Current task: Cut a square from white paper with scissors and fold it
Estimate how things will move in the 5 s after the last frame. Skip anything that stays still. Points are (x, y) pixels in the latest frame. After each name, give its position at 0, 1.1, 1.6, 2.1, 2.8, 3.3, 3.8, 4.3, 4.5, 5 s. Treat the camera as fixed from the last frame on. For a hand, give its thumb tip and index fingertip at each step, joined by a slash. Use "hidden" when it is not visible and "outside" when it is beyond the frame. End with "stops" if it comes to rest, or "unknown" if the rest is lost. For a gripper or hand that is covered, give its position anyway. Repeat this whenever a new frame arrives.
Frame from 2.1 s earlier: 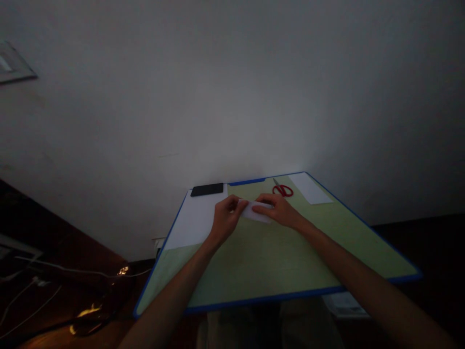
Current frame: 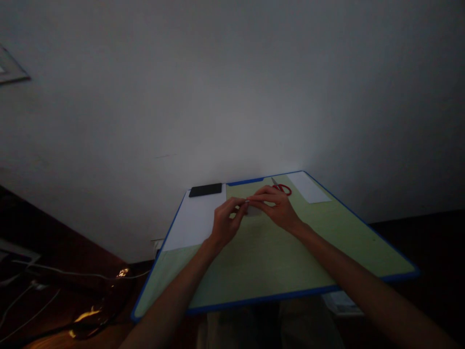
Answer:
left hand: (247, 207)/(249, 205) (245, 205)/(247, 204) (249, 210)/(249, 210) (236, 196)/(235, 197) (251, 208)/(250, 209) (245, 202)/(243, 203) (243, 200)/(241, 212) (241, 201)/(241, 208) (239, 200)/(239, 207) (239, 199)/(237, 208)
right hand: (251, 204)/(247, 199) (254, 201)/(250, 196) (254, 206)/(254, 208) (262, 196)/(261, 192) (252, 208)/(253, 210) (251, 207)/(247, 204) (251, 206)/(246, 203) (251, 204)/(252, 207) (252, 204)/(255, 209) (256, 202)/(257, 205)

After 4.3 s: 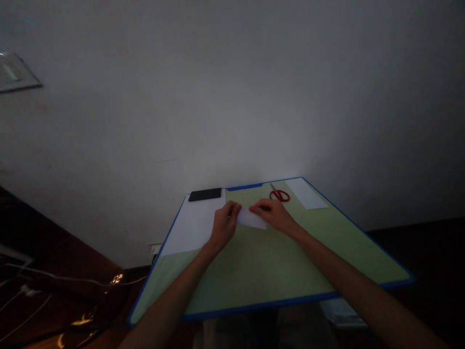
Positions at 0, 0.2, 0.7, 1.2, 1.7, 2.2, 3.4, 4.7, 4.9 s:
left hand: (240, 206)/(240, 213) (238, 205)/(239, 212) (238, 204)/(236, 213) (236, 203)/(235, 212) (237, 203)/(236, 217) (239, 204)/(239, 217) (240, 203)/(240, 217) (244, 206)/(240, 225) (240, 205)/(238, 224)
right hand: (250, 209)/(251, 212) (251, 209)/(254, 214) (255, 207)/(256, 210) (258, 198)/(260, 211) (260, 196)/(265, 210) (263, 195)/(266, 210) (264, 197)/(265, 212) stops

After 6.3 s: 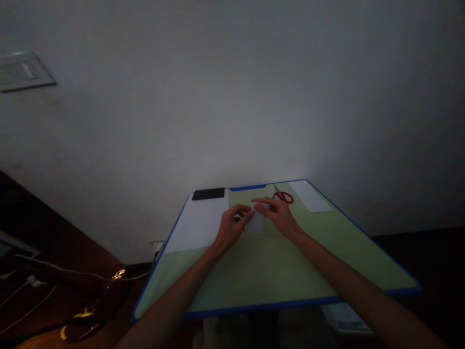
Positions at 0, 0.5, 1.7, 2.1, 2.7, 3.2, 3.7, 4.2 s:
folded white paper: (256, 219) (257, 216) (252, 216) (253, 222) (251, 222) (250, 228) (255, 231) (254, 224)
left hand: (254, 212)/(252, 213) (249, 209)/(249, 209) (248, 204)/(245, 209) (251, 209)/(247, 213) (249, 207)/(245, 213) (248, 208)/(246, 211) (252, 212)/(247, 215) (246, 208)/(243, 212)
right hand: (256, 207)/(253, 202) (254, 210)/(254, 210) (251, 215)/(253, 218) (252, 214)/(255, 209) (253, 209)/(254, 213) (250, 215)/(253, 221) (250, 217)/(249, 221) (250, 213)/(257, 220)

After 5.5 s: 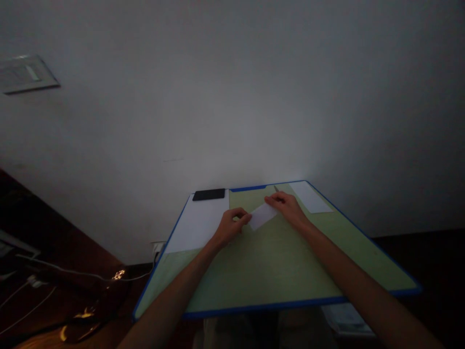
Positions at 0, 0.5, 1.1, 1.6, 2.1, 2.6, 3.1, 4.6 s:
folded white paper: (262, 215) (252, 232) (252, 231) (253, 228) (259, 215) (245, 218) (245, 213) (250, 213)
left hand: (252, 215)/(250, 221) (254, 216)/(249, 223) (255, 216)/(250, 224) (255, 216)/(248, 222) (250, 211)/(245, 218) (234, 200)/(231, 211) (233, 199)/(231, 209) (249, 209)/(247, 209)
right hand: (265, 198)/(267, 203) (252, 212)/(256, 217) (254, 211)/(256, 217) (254, 209)/(261, 215) (266, 197)/(268, 205) (258, 210)/(259, 215) (250, 225)/(248, 208) (253, 213)/(256, 200)

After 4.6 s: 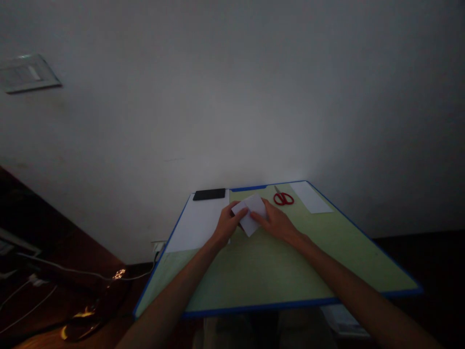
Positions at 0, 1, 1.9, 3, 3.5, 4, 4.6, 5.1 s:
folded white paper: (250, 213) (252, 210) (253, 208) (256, 200) (260, 209) (260, 217) (255, 229) (257, 222)
left hand: (249, 209)/(247, 209) (242, 212)/(235, 196) (237, 215)/(235, 197) (247, 221)/(251, 204) (262, 241)/(256, 209) (253, 217)/(248, 207) (251, 211)/(248, 206) (256, 218)/(256, 210)
right hand: (254, 213)/(256, 200) (265, 201)/(259, 200) (274, 197)/(271, 196) (281, 195)/(276, 194) (274, 200)/(276, 196) (272, 203)/(275, 194) (258, 211)/(262, 190) (260, 207)/(261, 200)

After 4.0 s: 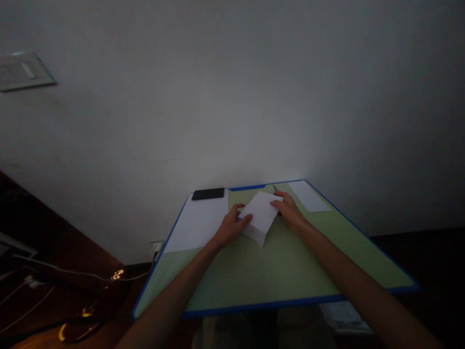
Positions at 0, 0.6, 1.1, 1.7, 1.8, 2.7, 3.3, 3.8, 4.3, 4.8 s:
folded white paper: (259, 216) (254, 228) (256, 221) (257, 213) (257, 214) (253, 228) (249, 221) (245, 221) (246, 218) (245, 216)
left hand: (253, 216)/(247, 207) (250, 210)/(247, 205) (255, 217)/(255, 210) (248, 209)/(248, 209) (248, 209)/(248, 207) (256, 215)/(257, 212) (254, 216)/(247, 201) (251, 214)/(235, 193) (247, 208)/(231, 190) (241, 205)/(237, 204)
right hand: (271, 202)/(274, 193) (258, 210)/(261, 190) (259, 207)/(260, 199) (268, 202)/(267, 197) (269, 202)/(268, 197) (260, 204)/(259, 192) (257, 204)/(258, 204) (253, 214)/(250, 205) (254, 210)/(253, 204) (256, 211)/(254, 203)

